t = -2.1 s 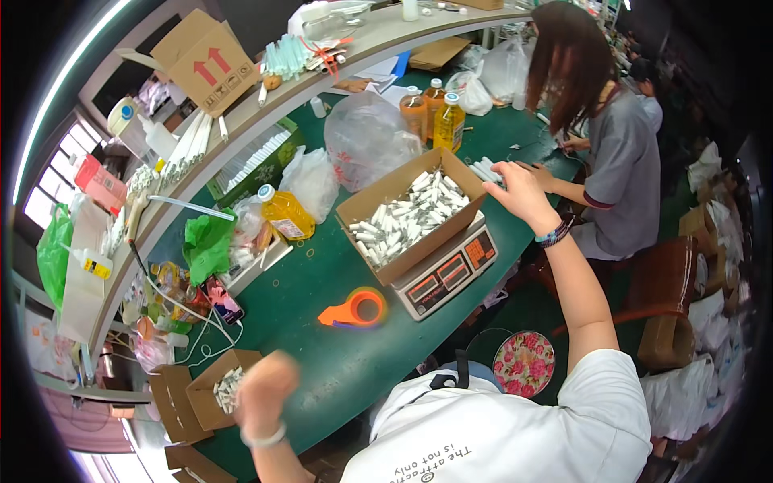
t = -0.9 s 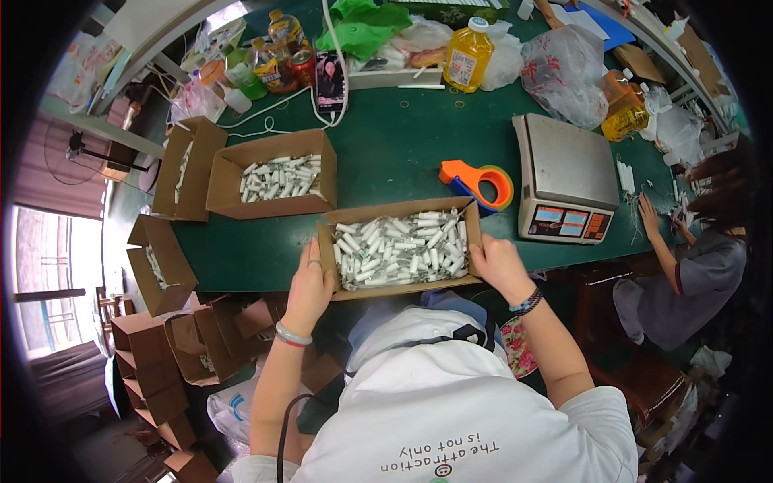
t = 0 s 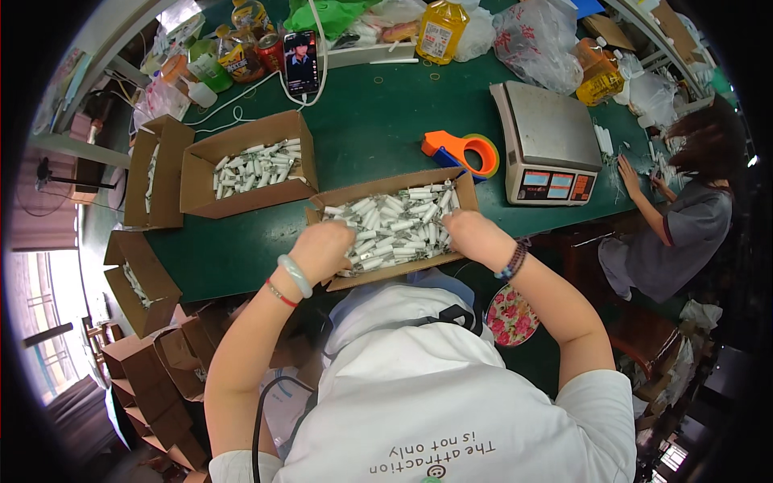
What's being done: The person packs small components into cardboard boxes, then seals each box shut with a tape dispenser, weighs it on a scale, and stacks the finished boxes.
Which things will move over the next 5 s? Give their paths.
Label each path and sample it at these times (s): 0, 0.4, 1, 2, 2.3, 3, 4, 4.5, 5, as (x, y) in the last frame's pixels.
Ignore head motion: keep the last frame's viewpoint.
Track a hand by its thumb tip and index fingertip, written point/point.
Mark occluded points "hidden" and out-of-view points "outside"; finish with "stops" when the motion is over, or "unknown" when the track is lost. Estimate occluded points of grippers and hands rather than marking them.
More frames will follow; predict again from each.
left hand: (346, 268)/(347, 245) (354, 268)/(352, 264) (355, 255)/(359, 252) (357, 244)/(347, 216) (341, 237)/(347, 213) (343, 236)/(345, 239) (347, 269)/(349, 269) (348, 273)/(348, 268) (345, 258)/(343, 249)
right hand: (455, 243)/(452, 230) (449, 212)/(446, 207) (448, 202)/(445, 190) (427, 218)/(415, 205) (387, 218)/(372, 207) (401, 226)/(392, 222) (432, 254)/(431, 247) (431, 255)/(432, 250) (447, 235)/(448, 229)

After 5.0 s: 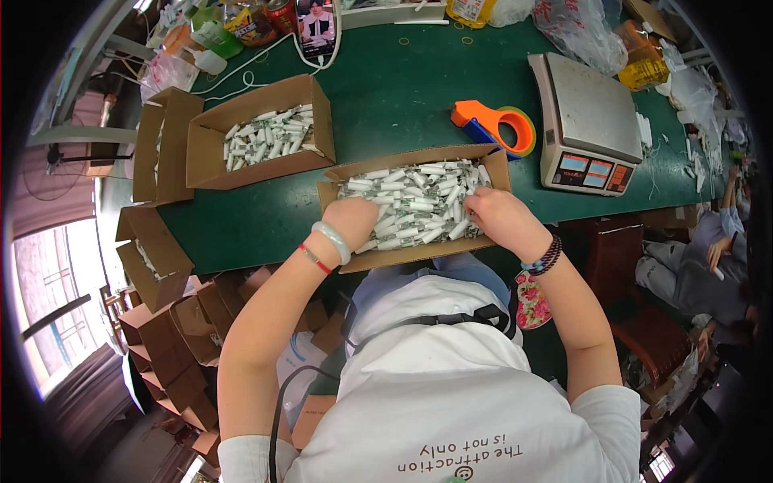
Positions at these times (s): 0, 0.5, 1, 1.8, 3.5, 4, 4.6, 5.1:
left hand: (362, 233)/(359, 223) (375, 245)/(375, 237) (354, 240)/(353, 233) (346, 225)/(344, 222) (408, 210)/(412, 199) (410, 230)/(410, 225) (436, 230)/(438, 217) (366, 238)/(358, 214)
right hand: (474, 216)/(475, 210) (456, 225)/(454, 220) (406, 234)/(406, 234) (388, 245)/(386, 242) (445, 237)/(444, 232) (468, 197)/(467, 195) (472, 209)/(472, 210) (470, 207)/(480, 176)

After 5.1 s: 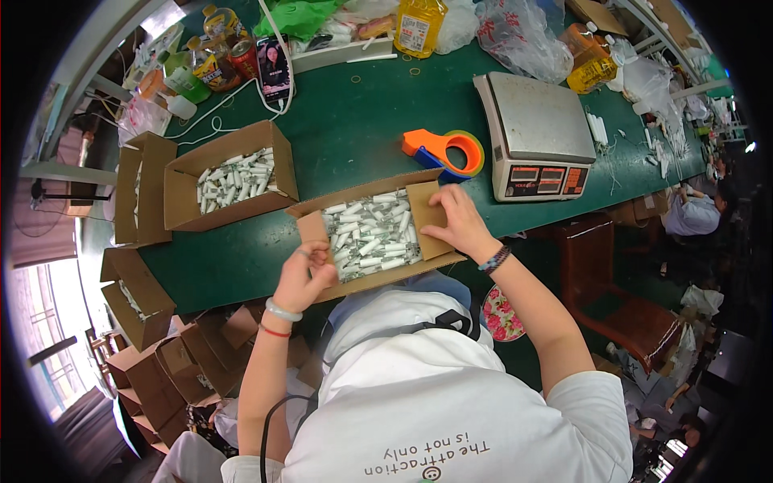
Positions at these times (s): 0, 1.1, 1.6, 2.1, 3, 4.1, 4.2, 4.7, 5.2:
left hand: (331, 268)/(322, 247) (357, 261)/(357, 201) (365, 275)/(383, 209) (364, 279)/(376, 205) (370, 252)/(368, 200) (368, 278)/(391, 211) (363, 279)/(389, 208) (368, 271)/(391, 210) (390, 291)/(389, 233)
right hand: (427, 231)/(433, 200) (415, 249)/(410, 215) (405, 253)/(392, 205) (408, 266)/(407, 240) (395, 259)/(392, 222) (416, 248)/(403, 199) (423, 257)/(400, 201) (420, 266)/(397, 207) (425, 270)/(396, 212)

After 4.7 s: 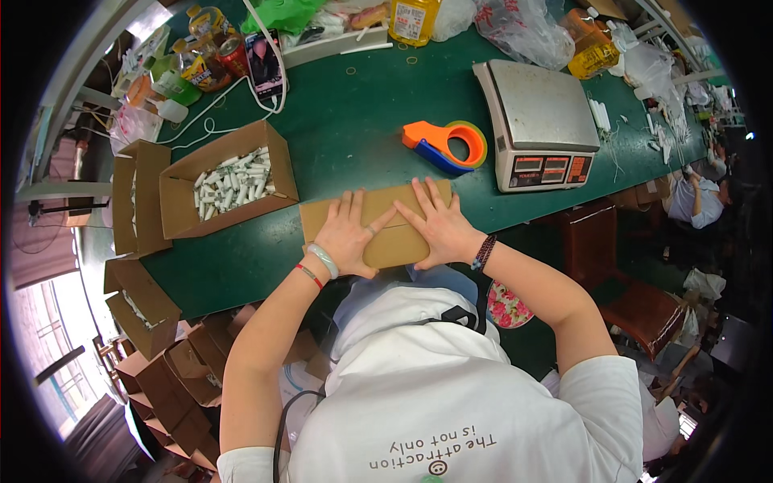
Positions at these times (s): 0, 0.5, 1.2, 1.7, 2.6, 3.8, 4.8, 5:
orange and blue tape dispenser: (444, 145) (444, 145) (444, 145) (444, 145) (446, 145) (428, 230) (411, 235) (403, 235)
left hand: (373, 269)/(393, 207) (396, 288)/(392, 229) (378, 277)/(388, 225) (371, 277)/(366, 209) (382, 263)/(387, 232) (380, 249)/(378, 232) (321, 244)/(325, 243) (293, 256)/(299, 258)
right hand: (425, 261)/(399, 203) (430, 264)/(398, 208) (416, 266)/(382, 206) (414, 264)/(380, 209) (445, 180)/(460, 150) (446, 240)/(444, 222) (434, 245)/(437, 224) (420, 244)/(436, 225)

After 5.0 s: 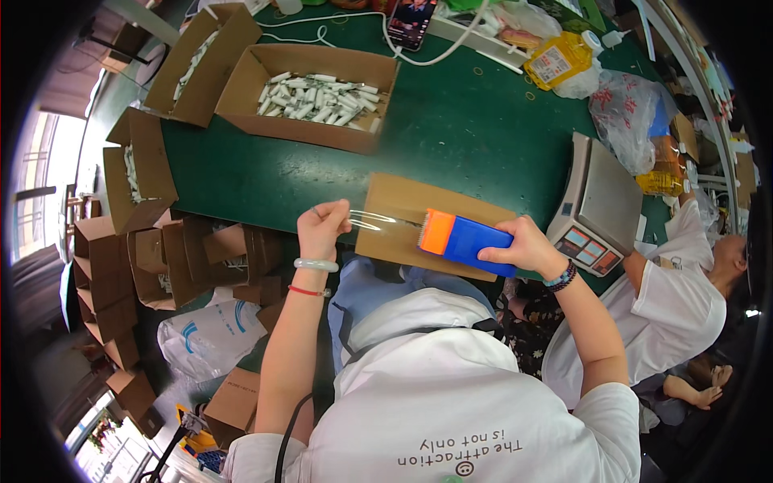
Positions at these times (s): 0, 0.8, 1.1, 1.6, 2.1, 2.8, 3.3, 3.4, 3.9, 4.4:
cardboard box full of white components: (435, 227) (430, 224) (429, 224) (435, 225) (442, 228) (450, 228) (448, 230) (446, 228) (452, 228) (444, 227)
orange and blue tape dispenser: (467, 242) (462, 237) (463, 238) (458, 237) (456, 239) (510, 258) stops
left hand: (344, 203)/(347, 208) (366, 210)/(350, 203) (391, 245)/(367, 199) (400, 250)/(378, 182) (368, 263)/(403, 184) (369, 256)/(401, 186) (406, 265)/(439, 192) (418, 268)/(452, 197) (416, 265)/(455, 199) (463, 279)/(484, 210)
right hand: (480, 258)/(495, 248) (476, 250)/(486, 233) (475, 249)/(487, 236) (468, 246)/(484, 233) (458, 247)/(474, 238) (523, 268)/(528, 257) (522, 266)/(530, 257) (522, 267)/(531, 258) (525, 269)/(534, 263) (520, 268)/(528, 261)

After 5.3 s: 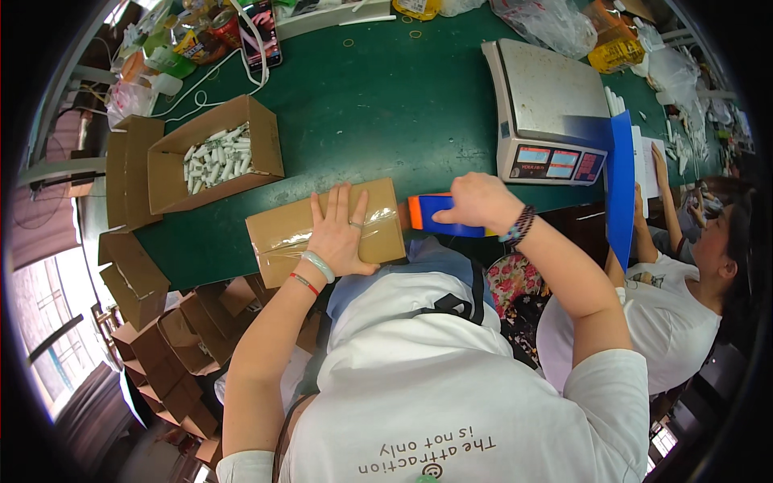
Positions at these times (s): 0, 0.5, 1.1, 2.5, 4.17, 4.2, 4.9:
cardboard box full of white components: (326, 229) (337, 226) (346, 230) (313, 236) (390, 51) (387, 54) (297, 68)
orange and blue tape dispenser: (449, 214) (452, 217) (422, 147) (435, 149) stops
left hand: (373, 265)/(362, 192) (373, 261)/(378, 199) (392, 251)/(383, 227) (236, 220)/(242, 220) (223, 235)/(208, 224) (219, 230)/(202, 217) (227, 199)/(231, 192)
right hand: (436, 220)/(465, 205) (422, 219)/(421, 220) (410, 175)/(418, 170) (338, 231)/(369, 184) (452, 32)/(455, 32) (449, 35)/(451, 35) (294, 183)/(272, 156)

